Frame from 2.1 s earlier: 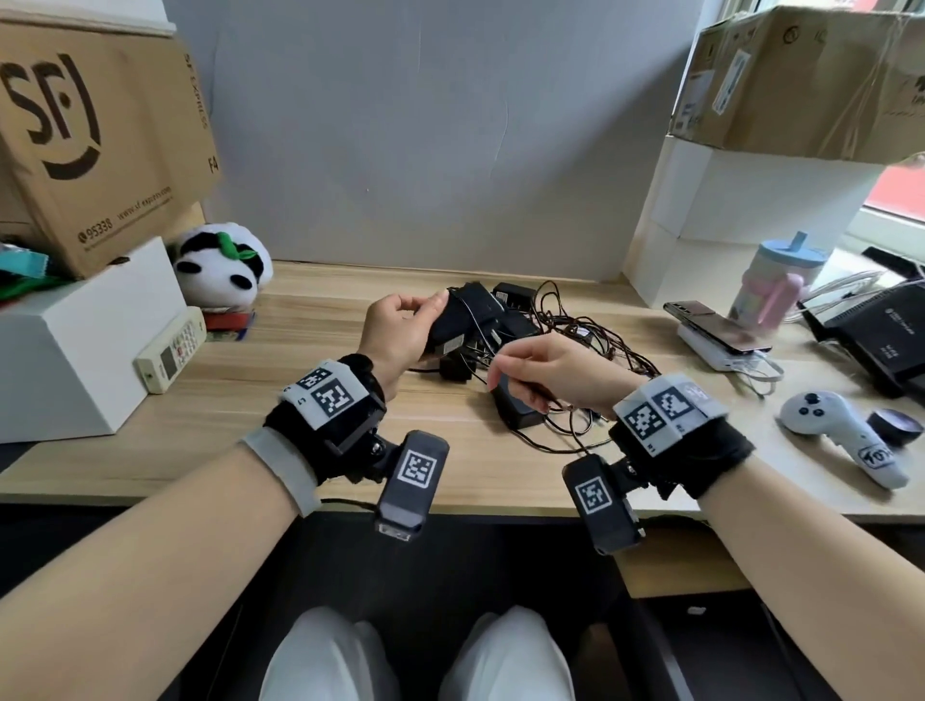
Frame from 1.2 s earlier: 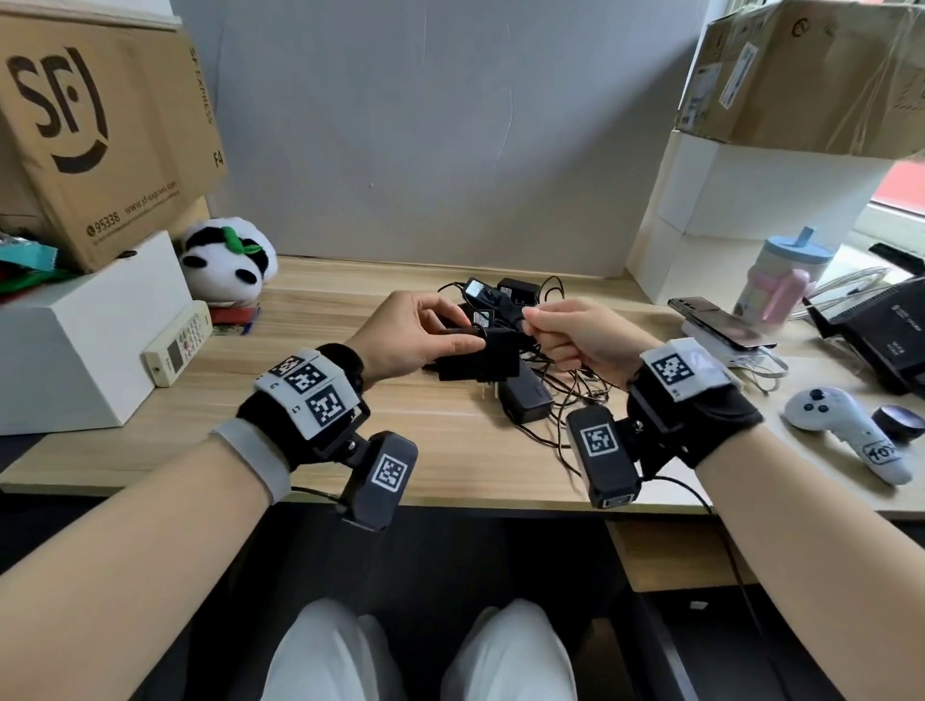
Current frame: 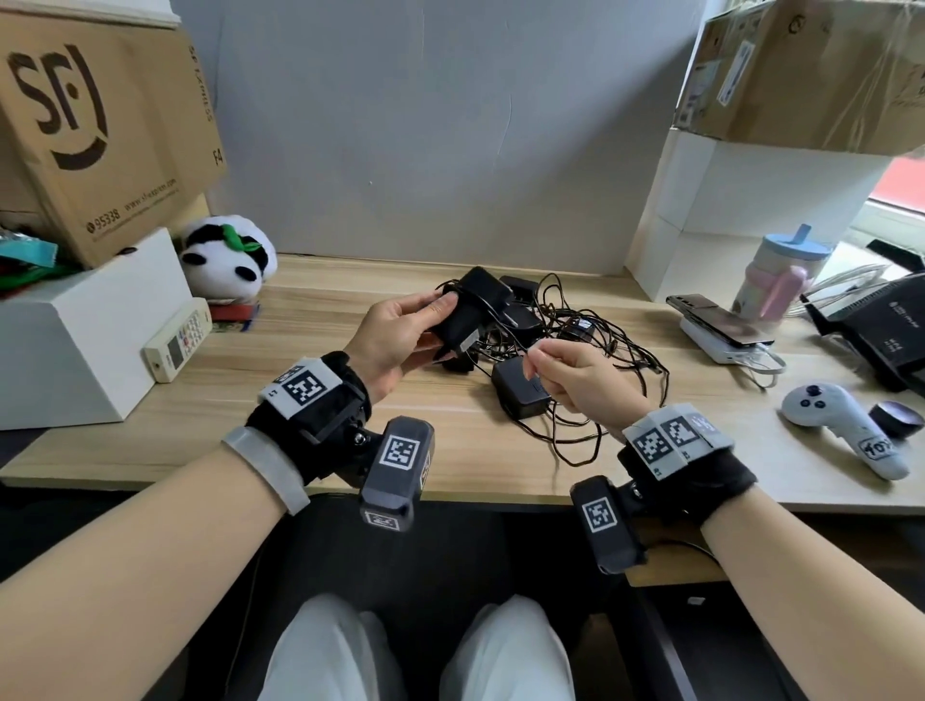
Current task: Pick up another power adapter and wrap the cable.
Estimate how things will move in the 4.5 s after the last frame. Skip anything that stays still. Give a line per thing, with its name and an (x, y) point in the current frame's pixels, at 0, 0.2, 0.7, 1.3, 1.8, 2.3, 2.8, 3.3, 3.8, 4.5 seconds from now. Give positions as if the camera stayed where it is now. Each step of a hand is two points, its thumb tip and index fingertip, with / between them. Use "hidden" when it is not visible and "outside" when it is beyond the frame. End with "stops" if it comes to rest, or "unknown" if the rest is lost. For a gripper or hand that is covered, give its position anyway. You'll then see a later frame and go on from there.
black power adapter with cable: (470, 309) (495, 345) (462, 325) (499, 380) (471, 340) (502, 405) (480, 328) (499, 353) (486, 373) (496, 338)
left hand: (453, 299)/(458, 296) (479, 331)/(496, 326) (454, 307)/(462, 295) (490, 350)/(515, 340) (455, 319)/(461, 308) (499, 376)/(521, 370) (465, 317)/(476, 301) (485, 367)/(486, 338) (493, 347)/(497, 365) (472, 329)/(474, 333)
right hand: (532, 350)/(530, 379) (523, 348)/(525, 380) (512, 349)/(516, 382) (527, 352)/(546, 379) (518, 343)/(531, 378) (528, 355)/(544, 384) (528, 338)/(521, 370) (507, 382)/(494, 405) (510, 384)/(505, 412) (558, 324)/(533, 329)

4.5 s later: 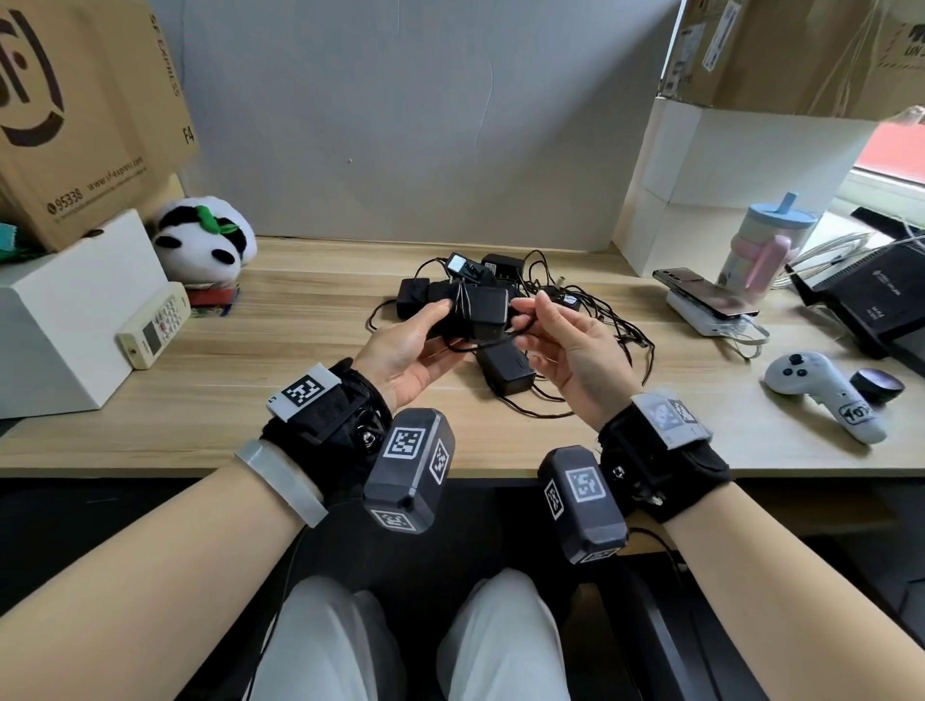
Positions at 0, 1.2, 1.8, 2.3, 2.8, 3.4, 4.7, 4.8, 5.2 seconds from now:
black power adapter with cable: (476, 312) (483, 338) (490, 357) (492, 362) (491, 363) (487, 354) (489, 356) (492, 355) (509, 355)
left hand: (452, 305)/(454, 309) (477, 339)/(476, 327) (484, 368)/(479, 341) (485, 364)/(475, 343) (482, 371)/(483, 341) (478, 356)/(482, 336) (504, 368)/(508, 349) (505, 362)/(510, 345) (510, 342)/(516, 344)
right hand: (537, 296)/(512, 303) (510, 342)/(514, 345) (516, 355)/(521, 362) (519, 355)/(521, 360) (516, 366)/(516, 374) (506, 367)/(507, 363) (492, 351)/(501, 350) (498, 347)/(504, 347) (562, 286)/(550, 305)

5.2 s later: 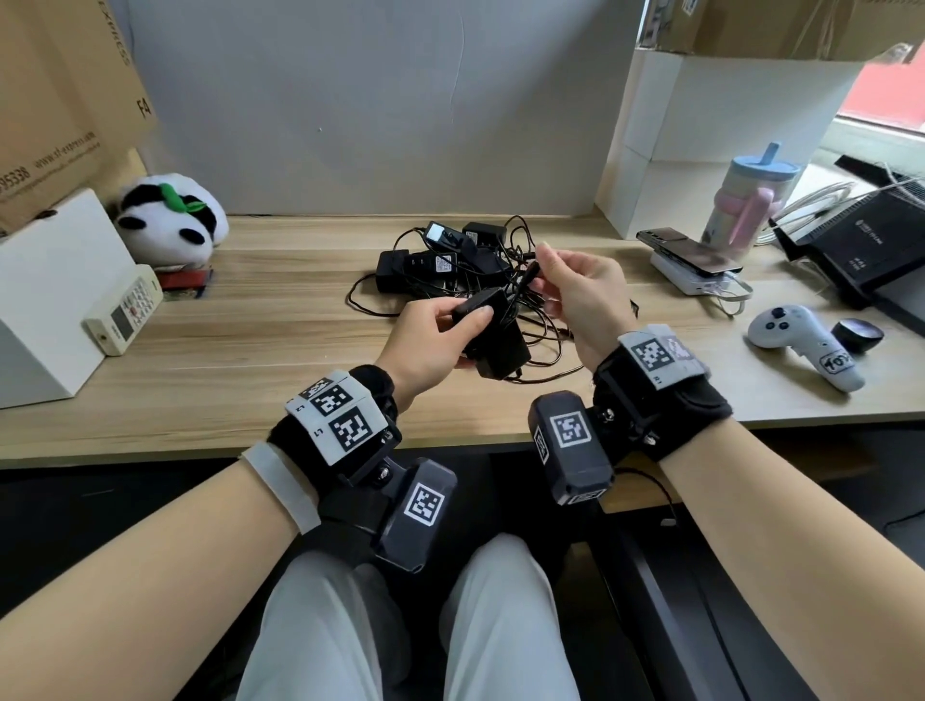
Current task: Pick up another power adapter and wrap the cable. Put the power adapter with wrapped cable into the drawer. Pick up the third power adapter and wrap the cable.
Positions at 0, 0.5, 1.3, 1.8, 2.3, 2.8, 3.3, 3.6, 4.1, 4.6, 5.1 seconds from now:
black power adapter with cable: (484, 318) (482, 315) (750, 544) (787, 608) (734, 535) (710, 516) (710, 516) hidden hidden hidden hidden
black power adapter with cable: (504, 354) (504, 354) (504, 354) (504, 354) (504, 354) (504, 354) (504, 354) (504, 354) (483, 330) (453, 318) (356, 227)
left hand: (487, 306)/(494, 309) (478, 302)/(478, 307) (728, 471)/(717, 483) (670, 551)/(676, 563) (649, 554)/(631, 564) (651, 559)/(635, 564) (670, 547)/(670, 571) (639, 402)/(647, 430) (420, 320)/(424, 325) (452, 290)/(462, 323) (380, 207)/(377, 211)
right hand: (537, 246)/(526, 265) (542, 275)/(539, 276) (729, 471)/(710, 485) (790, 595)/(776, 609) (749, 521)/(737, 541) (760, 537)/(746, 526) (760, 528)/(740, 523) (694, 405)/(664, 398) (496, 321)/(503, 321) (437, 312)/(459, 298) (519, 315)/(543, 331)

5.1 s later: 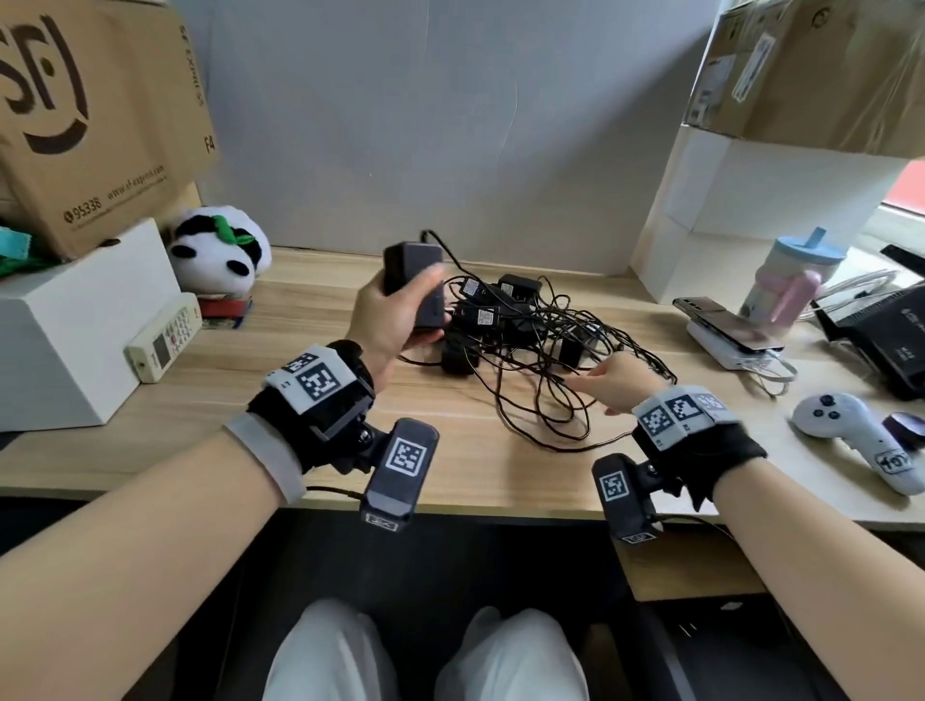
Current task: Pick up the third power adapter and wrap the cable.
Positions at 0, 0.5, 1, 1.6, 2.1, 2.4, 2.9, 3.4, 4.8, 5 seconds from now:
black power adapter with cable: (415, 285) (415, 219) (420, 287) (414, 246) (314, 282) (408, 322) (426, 344) (442, 309) (510, 364) (497, 333)
left hand: (441, 267)/(436, 270) (456, 214)/(440, 190) (460, 283)/(452, 264) (455, 231)/(449, 231) (349, 264)/(341, 273) (437, 307)/(430, 297) (452, 350)/(447, 347) (435, 298)/(454, 305) (495, 371)/(513, 354) (484, 348)/(491, 328)
right hand: (561, 380)/(586, 399) (489, 297)/(497, 297) (586, 107)/(558, 151) (480, 353)/(467, 364) (615, 247)/(602, 290) (697, 74)/(659, 86) (591, 338)/(561, 302) (497, 363)/(483, 390) (521, 333)/(523, 345) (504, 362)/(504, 390)

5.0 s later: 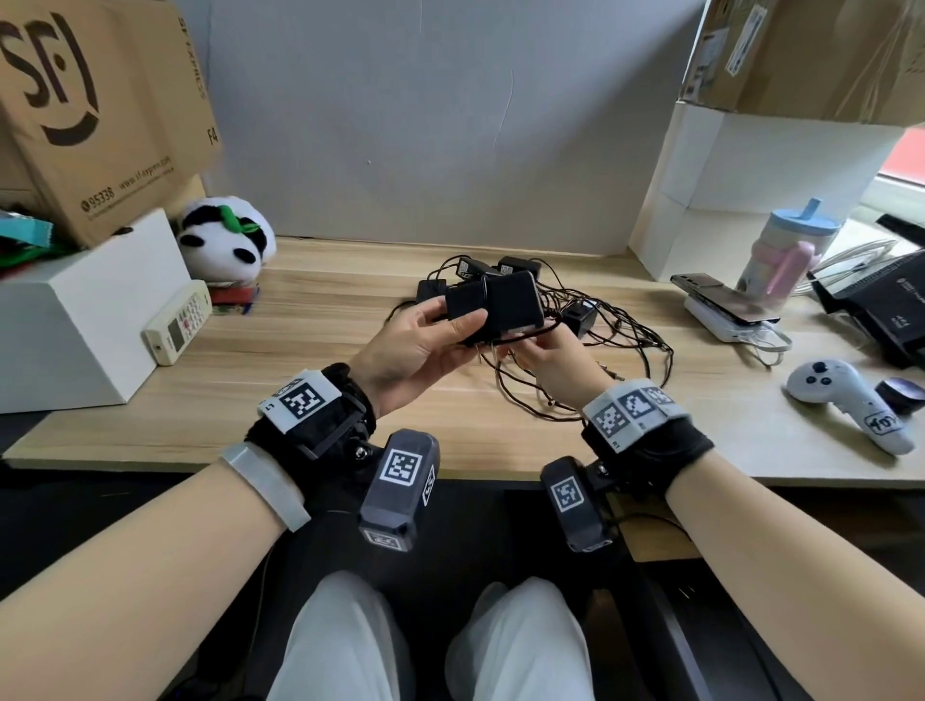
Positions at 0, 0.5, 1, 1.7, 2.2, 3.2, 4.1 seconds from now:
black power adapter with cable: (494, 306) (488, 302) (480, 323) (519, 369) (518, 316) (499, 339) (485, 289)
left hand: (480, 317)/(488, 301) (480, 304)/(465, 305) (477, 320)/(459, 309) (492, 363)/(509, 334) (486, 320)/(504, 294) (486, 337)/(484, 297) (465, 296)/(466, 283)
right hand: (502, 334)/(502, 359) (483, 364)/(469, 394) (493, 338)/(489, 372) (515, 302)/(521, 335) (520, 345)/(521, 357) (523, 285)/(524, 318) (502, 348)/(498, 380)

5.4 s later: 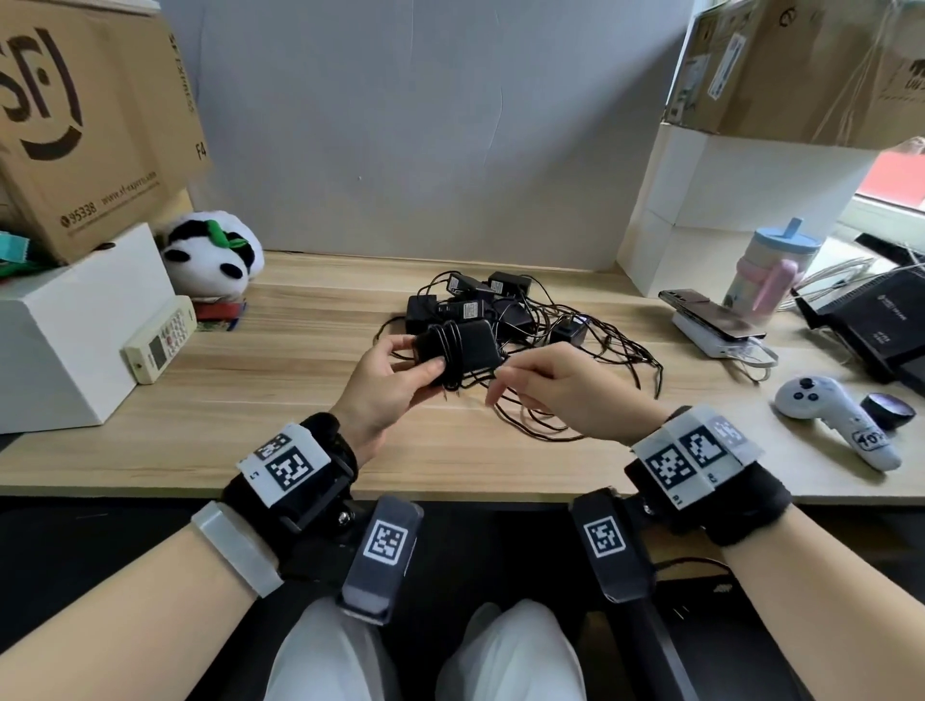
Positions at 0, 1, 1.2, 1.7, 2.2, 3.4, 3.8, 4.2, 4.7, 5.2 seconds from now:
black power adapter with cable: (458, 353) (503, 400) (483, 384) (477, 378) (480, 401) (481, 395) (485, 409) (487, 385) (480, 395) (476, 389)
left hand: (441, 365)/(428, 342) (488, 406)/(501, 387) (472, 388)/(483, 379) (472, 385)/(480, 374) (467, 384)/(492, 389) (475, 413)/(489, 384) (484, 419)/(502, 397) (488, 394)/(500, 369) (483, 397)/(498, 383) (484, 383)/(497, 377)
right hand: (495, 367)/(487, 403) (549, 313)/(530, 308) (550, 313)/(540, 297) (526, 372)/(513, 366) (503, 390)/(496, 382) (500, 400)/(499, 390) (505, 403)/(502, 398) (501, 398)/(505, 389) (494, 387)/(494, 375) (493, 379)/(486, 367)

